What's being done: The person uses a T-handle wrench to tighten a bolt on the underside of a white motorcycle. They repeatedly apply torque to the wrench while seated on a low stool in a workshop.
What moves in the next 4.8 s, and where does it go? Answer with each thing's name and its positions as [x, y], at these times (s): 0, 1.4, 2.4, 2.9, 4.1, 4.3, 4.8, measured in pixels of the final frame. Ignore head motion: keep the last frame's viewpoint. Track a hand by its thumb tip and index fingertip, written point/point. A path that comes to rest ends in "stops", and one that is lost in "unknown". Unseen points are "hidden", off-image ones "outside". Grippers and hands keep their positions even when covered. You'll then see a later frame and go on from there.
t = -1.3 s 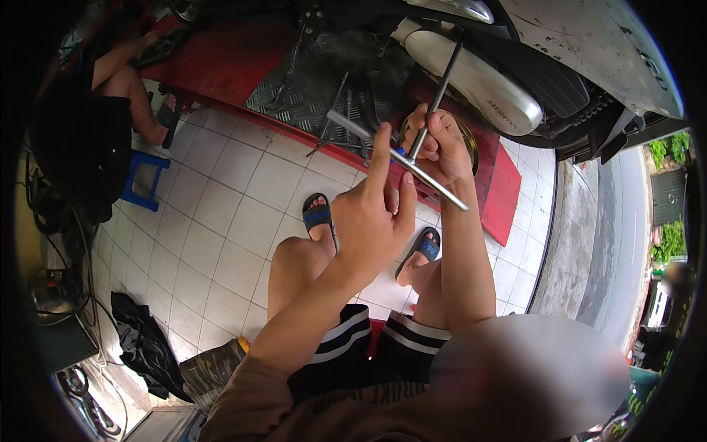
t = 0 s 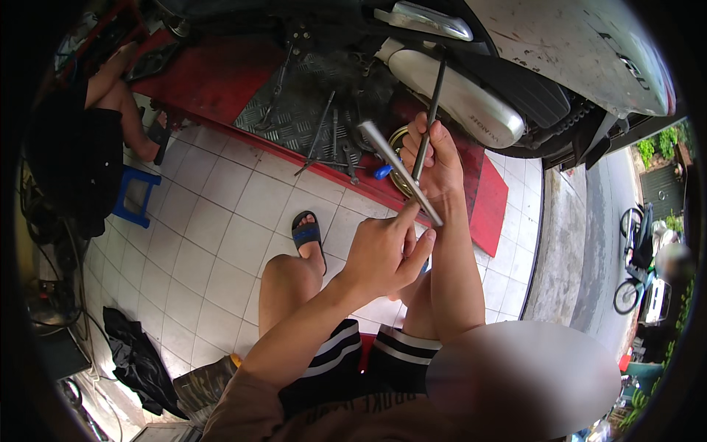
left hand: [425, 234]/[418, 193] [411, 204]/[402, 205] [436, 237]/[400, 179] [439, 241]/[404, 180] [422, 237]/[403, 172] [405, 209]/[375, 159] [387, 178]/[397, 170]
right hand: [437, 123]/[421, 129] [429, 114]/[417, 120] [435, 132]/[418, 141] [434, 126]/[418, 132] [444, 115]/[428, 121] [441, 114]/[426, 120] [431, 81]/[433, 71]

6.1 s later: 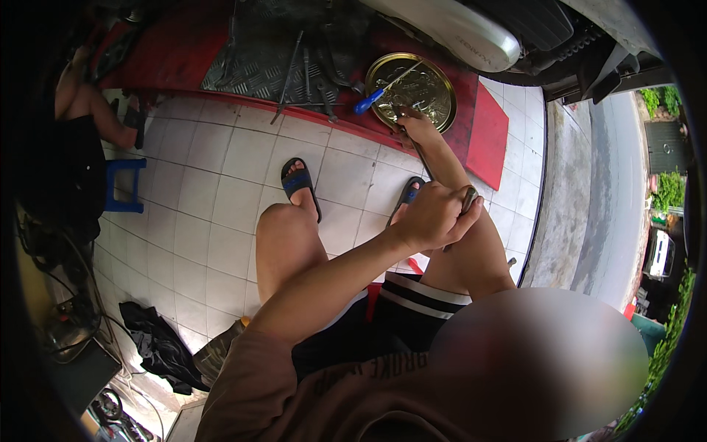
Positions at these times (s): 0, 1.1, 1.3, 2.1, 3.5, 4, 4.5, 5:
steel T-handle wrench: [426, 168] [419, 107] [426, 118] [463, 103] [511, 115] stops
blue-handled screwdriver: [384, 90] [384, 90] [384, 90] [384, 90] [388, 93] [490, 138] [541, 142] [512, 138]
left hand: [481, 201]/[466, 210] [329, 112]/[331, 110] [360, 118]/[347, 113] [415, 161]/[400, 157] [381, 117]/[366, 120] [472, 160]/[453, 168] [509, 153]/[505, 172] [504, 145]/[505, 155]
right hand: [399, 120]/[396, 107] [447, 89]/[444, 85] [419, 97]/[415, 95] [436, 115]/[438, 120] [433, 120]/[432, 128] [487, 147]/[477, 152] [544, 163]/[539, 161] [518, 158]/[521, 141]

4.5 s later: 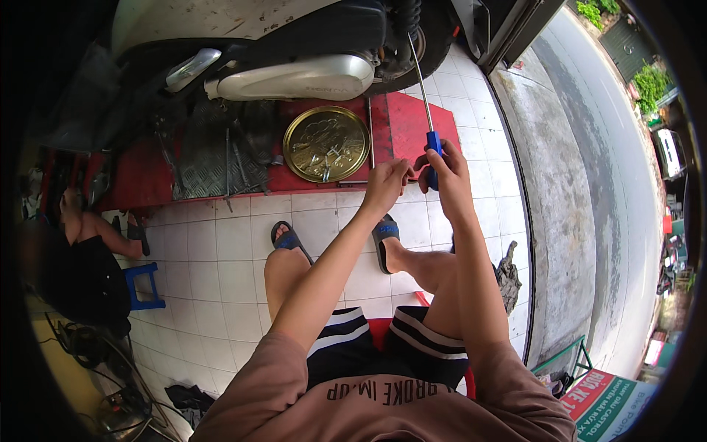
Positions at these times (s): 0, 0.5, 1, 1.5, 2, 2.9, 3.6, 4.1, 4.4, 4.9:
blue-handled screwdriver: [432, 130] [411, 139] [407, 140] [408, 140] [410, 131] [408, 131] [411, 133] [406, 124] [401, 125] [394, 124]
left hand: [405, 159]/[412, 177] [394, 155]/[405, 162] [402, 144]/[404, 158] [402, 146]/[406, 159] [388, 138]/[408, 163] [406, 138]/[414, 143] [412, 148]/[420, 150] [402, 143]/[411, 149] [402, 146]/[411, 154] [387, 148]/[387, 148]
right hand: [430, 151]/[428, 152] [411, 160]/[412, 142] [405, 159]/[408, 142] [406, 159]/[407, 142] [418, 144]/[399, 133] [422, 171]/[417, 161] [407, 177]/[430, 164] [405, 185]/[419, 167] [404, 192]/[410, 166] [413, 139]/[381, 137]

